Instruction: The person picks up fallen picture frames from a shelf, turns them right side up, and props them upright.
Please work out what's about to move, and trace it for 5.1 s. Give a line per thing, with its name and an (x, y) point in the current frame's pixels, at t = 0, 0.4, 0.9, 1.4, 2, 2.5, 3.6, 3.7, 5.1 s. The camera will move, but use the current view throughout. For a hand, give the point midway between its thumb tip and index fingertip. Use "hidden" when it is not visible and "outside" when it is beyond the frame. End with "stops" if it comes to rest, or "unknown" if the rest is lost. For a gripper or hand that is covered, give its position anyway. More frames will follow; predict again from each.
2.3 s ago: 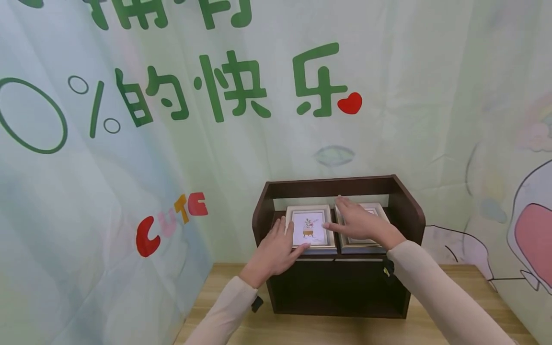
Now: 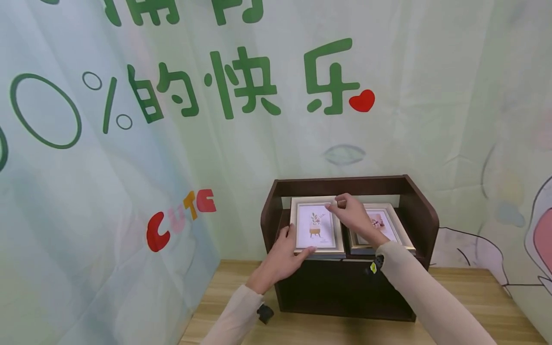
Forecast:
gold picture frame with potted plant print: (316, 225) (314, 222) (314, 218) (315, 213) (315, 216) (316, 216) (317, 215) stops
left hand: (292, 233) (281, 228) (279, 223) (280, 220) (282, 222) (283, 222) (282, 216) (284, 214) (293, 202)
right hand: (319, 202) (325, 201) (327, 197) (329, 191) (330, 196) (330, 197) (331, 202) (331, 203) (317, 211)

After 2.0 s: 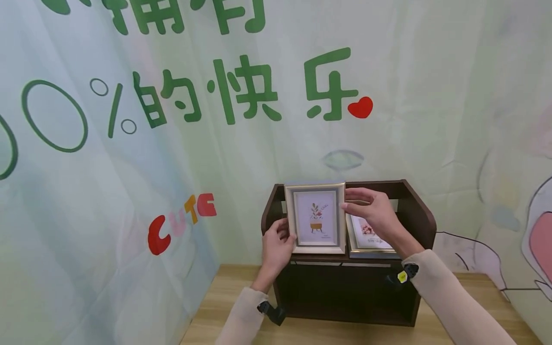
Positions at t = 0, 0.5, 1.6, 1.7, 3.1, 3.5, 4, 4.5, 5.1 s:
left hand: (282, 226) (283, 225) (283, 219) (284, 218) (293, 206) (296, 205) (300, 203) (299, 203) (295, 204)
right hand: (330, 199) (330, 200) (331, 205) (331, 206) (317, 214) (310, 214) (305, 215) (301, 215) (298, 215)

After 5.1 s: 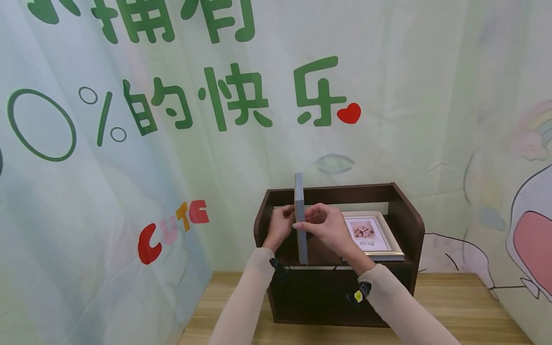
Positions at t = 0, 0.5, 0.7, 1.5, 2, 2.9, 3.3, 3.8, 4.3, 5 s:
gold picture frame with potted plant print: (301, 218) (301, 218) (299, 218) (301, 218) (300, 218) (300, 219) (301, 218) (304, 218) (313, 221) (317, 220)
left hand: (288, 208) (282, 198) (277, 190) (290, 200) (290, 201) (290, 200) (291, 200) (297, 200) (311, 201) (319, 203)
right hand: (290, 219) (290, 219) (288, 219) (289, 219) (298, 214) (295, 216) (295, 215) (301, 219) (311, 221) (315, 224)

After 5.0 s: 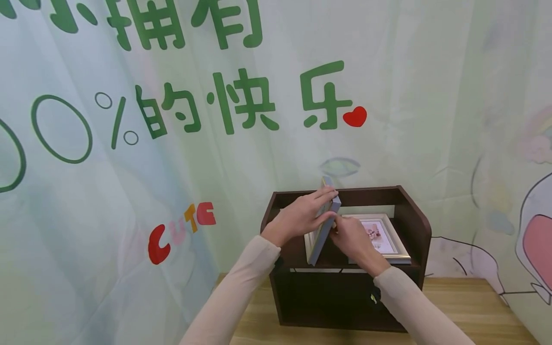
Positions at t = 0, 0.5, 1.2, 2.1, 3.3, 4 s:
left hand: (325, 205) (325, 204) (305, 198) (297, 204) (300, 210) (296, 211)
right hand: (321, 226) (321, 225) (333, 217) (325, 209) (323, 203) (327, 201)

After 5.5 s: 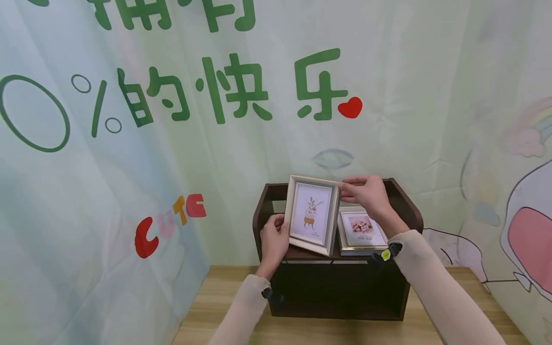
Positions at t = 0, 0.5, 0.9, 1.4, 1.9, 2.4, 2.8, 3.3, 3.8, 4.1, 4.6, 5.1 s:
left hand: (276, 218) (274, 224) (269, 230) (267, 230) (266, 230) (271, 232) (307, 233) (339, 239) (349, 244) (344, 241) (339, 243) (346, 250)
right hand: (329, 183) (325, 182) (317, 183) (315, 183) (319, 185) (333, 191) (351, 195) (357, 201) (357, 206) (357, 212) (357, 221) (355, 220)

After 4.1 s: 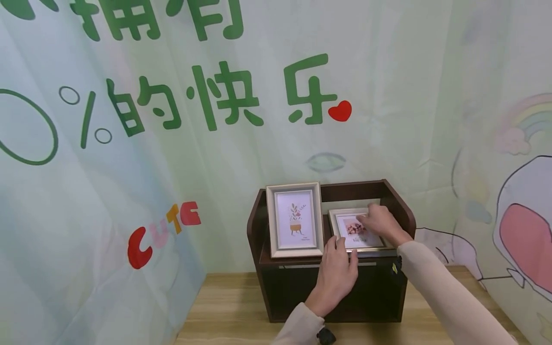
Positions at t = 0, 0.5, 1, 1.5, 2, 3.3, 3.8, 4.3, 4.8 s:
gold picture frame with pink flower print: (360, 231) (359, 230) (359, 231) (361, 233) (360, 229) (361, 219) (363, 217) stops
left hand: (338, 243) (334, 245) (340, 252) (343, 255) (340, 256) (333, 243) (332, 241) (329, 237) (329, 235)
right hand: (351, 213) (351, 223) (349, 222) (352, 218) (362, 210) (367, 188) (371, 183) (380, 186) (386, 191)

